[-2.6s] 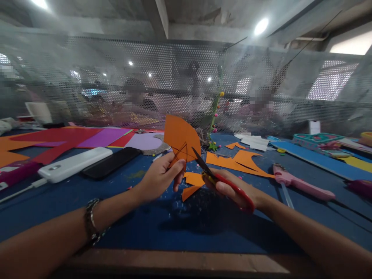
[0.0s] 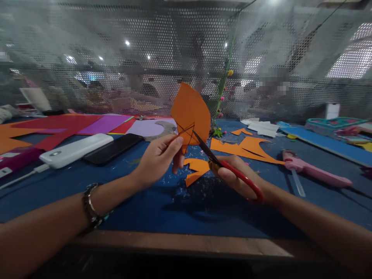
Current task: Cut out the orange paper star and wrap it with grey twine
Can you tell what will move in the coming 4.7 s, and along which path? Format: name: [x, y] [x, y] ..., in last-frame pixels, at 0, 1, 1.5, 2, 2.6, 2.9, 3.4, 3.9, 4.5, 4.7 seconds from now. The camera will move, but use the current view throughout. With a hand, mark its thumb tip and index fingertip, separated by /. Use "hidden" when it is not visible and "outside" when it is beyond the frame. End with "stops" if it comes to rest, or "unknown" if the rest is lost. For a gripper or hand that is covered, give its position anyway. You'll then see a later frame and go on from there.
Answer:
orange paper star: [188, 133] [188, 134] [187, 133] [188, 134] [191, 139] [191, 139] [194, 142] stops
left hand: [180, 139]/[182, 154] [184, 141]/[183, 157] [183, 142]/[182, 158] [183, 143]/[181, 158] [187, 148]/[183, 164] [187, 148]/[183, 163] [190, 151]/[186, 165] [191, 152]/[186, 167] [192, 153]/[189, 168] [193, 154]/[192, 168]
right hand: [217, 169]/[225, 178] [227, 174]/[220, 180] [223, 174]/[226, 179] [220, 173]/[226, 178] [221, 176]/[223, 179] [222, 177]/[225, 179] [223, 179]/[214, 177] [223, 179]/[220, 178] [226, 180]/[223, 180] [226, 180]/[221, 181]

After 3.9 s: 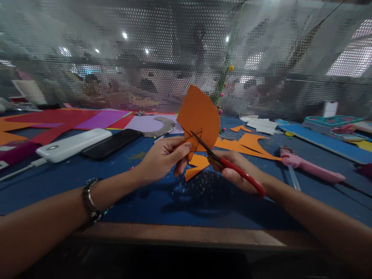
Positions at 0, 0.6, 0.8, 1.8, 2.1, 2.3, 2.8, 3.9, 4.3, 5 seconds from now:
orange paper star: [194, 137] [194, 140] [193, 139] [192, 147] [191, 147] [191, 146] [191, 146] [192, 144] [192, 143] [193, 140]
left hand: [190, 146]/[186, 161] [191, 148]/[189, 162] [193, 148]/[191, 162] [196, 151]/[192, 176] [196, 151]/[193, 173] [196, 151]/[193, 173] [198, 151]/[203, 173] [197, 148]/[195, 175] [195, 148]/[198, 173] [192, 142]/[196, 159]
right hand: [222, 172]/[219, 173] [225, 173]/[222, 175] [226, 173]/[220, 175] [225, 174]/[219, 183] [223, 172]/[219, 181] [221, 172]/[220, 180] [219, 171]/[216, 179] [210, 168]/[215, 179] [211, 166]/[217, 180] [213, 165]/[218, 180]

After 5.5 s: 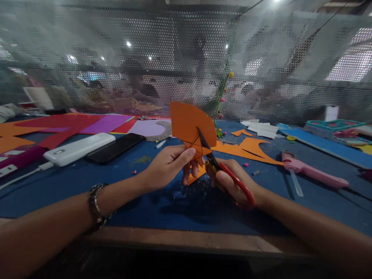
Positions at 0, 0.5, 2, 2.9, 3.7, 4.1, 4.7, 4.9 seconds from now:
orange paper star: [196, 146] [196, 146] [195, 139] [185, 133] [179, 127] [180, 128] [181, 131] [182, 132]
left hand: [199, 151]/[200, 168] [196, 152]/[197, 167] [192, 149]/[191, 156] [180, 131]/[175, 140] [179, 130]/[181, 141] [181, 131]/[179, 141] [182, 134]/[180, 144] [186, 136]/[185, 145]
right hand: [213, 172]/[214, 181] [217, 171]/[218, 180] [216, 164]/[223, 179] [213, 167]/[221, 183] [212, 171]/[219, 182] [217, 171]/[222, 179] [220, 167]/[225, 174] [218, 166]/[221, 174]

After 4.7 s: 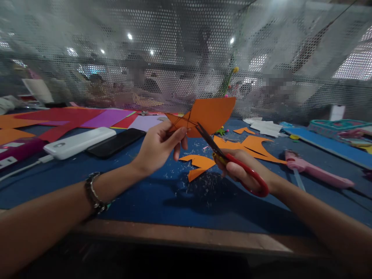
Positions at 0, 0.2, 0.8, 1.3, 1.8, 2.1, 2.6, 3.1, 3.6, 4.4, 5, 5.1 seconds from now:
orange paper star: [184, 126] [186, 127] [191, 139] [192, 137] [188, 130] [188, 131] [189, 134] [190, 134] [189, 134] [189, 133] [193, 141] [193, 141]
left hand: [185, 129]/[184, 140] [189, 132]/[188, 140] [205, 145]/[201, 151] [198, 142]/[197, 151] [186, 132]/[186, 145] [185, 133]/[183, 146] [186, 136]/[181, 148] [187, 138]/[181, 150] [187, 137]/[181, 150] [187, 138]/[180, 151] [192, 144]/[185, 157] [192, 145]/[186, 156]
right hand: [225, 164]/[228, 171] [223, 162]/[225, 172] [223, 167]/[220, 176] [222, 162]/[223, 174] [219, 165]/[225, 175] [225, 174]/[224, 178] [228, 171]/[226, 176] [226, 170]/[224, 178] [222, 169]/[226, 176] [221, 169]/[229, 175] [225, 175]/[225, 177] [225, 174]/[227, 177]

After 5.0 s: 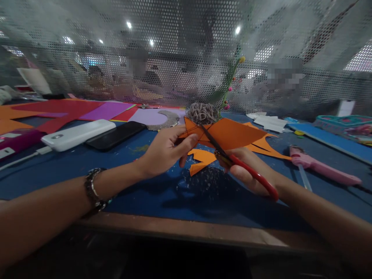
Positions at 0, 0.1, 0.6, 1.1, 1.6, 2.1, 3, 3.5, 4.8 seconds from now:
orange paper star: [196, 133] [196, 134] [198, 135] [198, 137] [199, 139] [199, 143] [206, 139] [208, 143] [210, 140]
left hand: [195, 137]/[187, 150] [195, 138]/[189, 150] [198, 140]/[194, 151] [198, 141]/[194, 151] [199, 145]/[193, 155] [198, 135]/[193, 144] [204, 137]/[202, 146] [203, 140]/[203, 150] [205, 139]/[208, 148]
right hand: [231, 170]/[229, 172] [231, 169]/[231, 172] [233, 174]/[224, 171] [234, 174]/[234, 172] [234, 173]/[231, 173] [233, 172]/[233, 175] [234, 164]/[221, 169] [235, 164]/[227, 174] [230, 158]/[230, 173]

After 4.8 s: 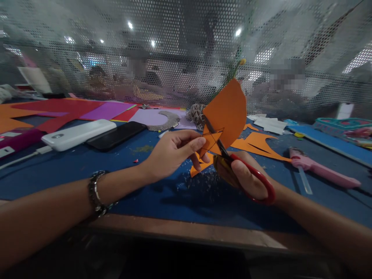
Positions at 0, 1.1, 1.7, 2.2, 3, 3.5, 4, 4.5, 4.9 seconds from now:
red and yellow scissors: [230, 160] [225, 156] [247, 135] [267, 123] [266, 116] [243, 125] [219, 135] stops
orange paper star: [211, 142] [206, 142] [204, 152] [198, 141] [193, 143] [194, 141] [183, 124] [154, 104] [165, 113]
curved orange paper offcut: hidden [204, 115] [229, 99] [248, 82] [257, 114] [252, 115] stops
left hand: [206, 140]/[209, 150] [203, 143]/[202, 153] [202, 155]/[199, 154] [197, 142]/[191, 150] [194, 146]/[187, 146] [194, 145]/[188, 142] [183, 128]/[180, 131] [154, 108]/[156, 112] [163, 115]/[163, 121]
right hand: [232, 160]/[231, 175] [221, 154]/[231, 172] [248, 129]/[246, 156] [260, 120]/[262, 145] [253, 107]/[256, 113] unknown

